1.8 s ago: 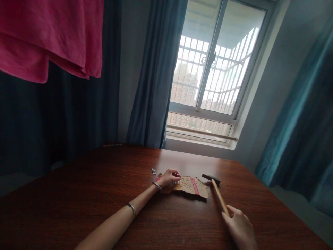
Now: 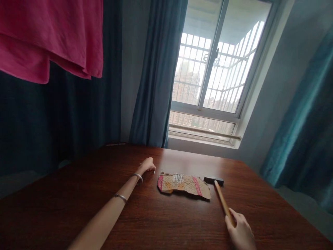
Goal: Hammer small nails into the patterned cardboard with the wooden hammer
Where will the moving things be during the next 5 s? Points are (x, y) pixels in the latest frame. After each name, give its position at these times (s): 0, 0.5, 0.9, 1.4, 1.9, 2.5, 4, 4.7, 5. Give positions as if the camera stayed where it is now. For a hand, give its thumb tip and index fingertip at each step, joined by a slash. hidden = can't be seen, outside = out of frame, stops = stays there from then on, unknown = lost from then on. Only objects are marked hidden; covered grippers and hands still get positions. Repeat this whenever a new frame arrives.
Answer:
small metal nail: (155, 172) (163, 165) (170, 161) (185, 166) (188, 168) (186, 173) (184, 178) stops
left hand: (157, 171)/(154, 169) (154, 170)/(152, 169) (171, 160)/(169, 163) (186, 165)/(186, 167) (182, 162)/(182, 165) (174, 173)/(172, 172) (180, 180)/(183, 174) (184, 178)/(184, 176) (184, 178)/(184, 177)
right hand: (229, 216)/(229, 210) (229, 216)/(229, 211) (211, 183)/(208, 180) (189, 167)/(187, 165) (188, 170)/(187, 168) (186, 176)/(185, 175) (185, 179)/(182, 179) (184, 180)/(182, 180) (205, 181)/(203, 179)

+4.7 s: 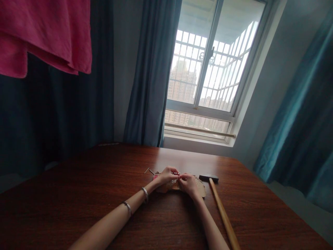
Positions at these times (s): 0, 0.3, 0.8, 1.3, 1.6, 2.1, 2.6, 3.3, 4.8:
wooden-handled hammer: (217, 199) (217, 198) (217, 198) (206, 192) (197, 188) (192, 188) (191, 188) (192, 188) (226, 200)
right hand: (179, 179)/(176, 179) (200, 180)/(198, 177) (224, 217)/(227, 218) unknown

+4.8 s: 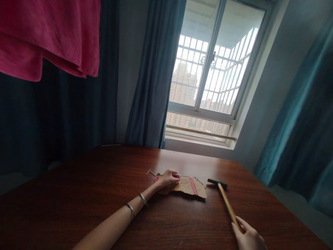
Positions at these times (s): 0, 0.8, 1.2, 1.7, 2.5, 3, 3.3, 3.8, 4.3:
small metal nail: (148, 172) (148, 172) hidden hidden (182, 169) (184, 173) (182, 175) (182, 177) (181, 178)
left hand: (179, 180)/(179, 179) (175, 164)/(175, 164) (149, 174)/(148, 171) (149, 174)/(148, 172) (182, 170)/(182, 171) (177, 162)/(177, 165) (179, 167)/(179, 171) (182, 175)/(181, 174) (182, 177)/(181, 176)
right hand: (236, 224)/(235, 220) (236, 227)/(234, 220) (226, 207)/(226, 200) (202, 172)/(200, 170) (185, 168)/(182, 168) (185, 172)/(183, 173) (183, 175)/(181, 176) (183, 176)/(181, 177) (183, 178)/(181, 179)

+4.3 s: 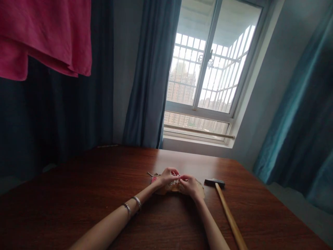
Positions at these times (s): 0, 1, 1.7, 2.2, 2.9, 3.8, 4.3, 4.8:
wooden-handled hammer: (224, 203) (224, 203) (210, 190) (193, 188) (192, 188) (197, 189) (222, 198) (221, 200)
right hand: (180, 179)/(178, 179) (232, 223)/(235, 220) (217, 209)/(214, 219) (203, 206)/(202, 218) (200, 206)/(199, 219) (205, 209)/(203, 217) (228, 217)/(228, 212) (228, 220)/(228, 213)

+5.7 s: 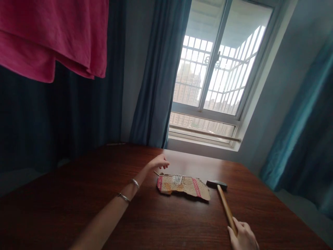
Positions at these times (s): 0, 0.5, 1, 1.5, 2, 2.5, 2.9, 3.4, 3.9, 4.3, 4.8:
small metal nail: (156, 173) (156, 173) (160, 166) (187, 165) (189, 167) (187, 177) (186, 178) stops
left hand: (169, 165)/(167, 168) (158, 174)/(157, 169) (163, 164)/(161, 165) (187, 162)/(187, 164) (189, 166)/(189, 167) (180, 163)/(182, 167) (185, 171)/(185, 172) (188, 178)/(186, 177) stops
right hand: (234, 228)/(232, 220) (234, 228)/(233, 220) (228, 211)/(226, 203) (193, 169)/(191, 168) (190, 169)/(188, 168) (187, 177)/(186, 178) (187, 179)/(185, 179) (187, 181)/(185, 181) (186, 181)/(185, 181) (224, 200)/(224, 196) (234, 224)/(233, 226)

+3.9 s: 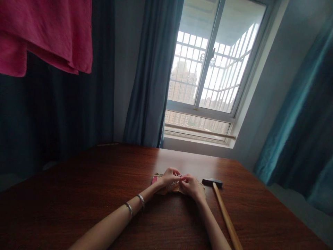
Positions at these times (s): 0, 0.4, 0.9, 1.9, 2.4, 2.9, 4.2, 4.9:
wooden-handled hammer: (221, 203) (221, 203) (222, 204) (195, 189) (195, 188) (194, 189) (194, 190) (204, 185)
right hand: (182, 180)/(180, 181) (219, 199)/(219, 194) (229, 222)/(228, 224) (207, 204)/(203, 213) (207, 204)/(203, 215) (206, 205)/(203, 218) (206, 204)/(203, 216) (208, 201)/(207, 203)

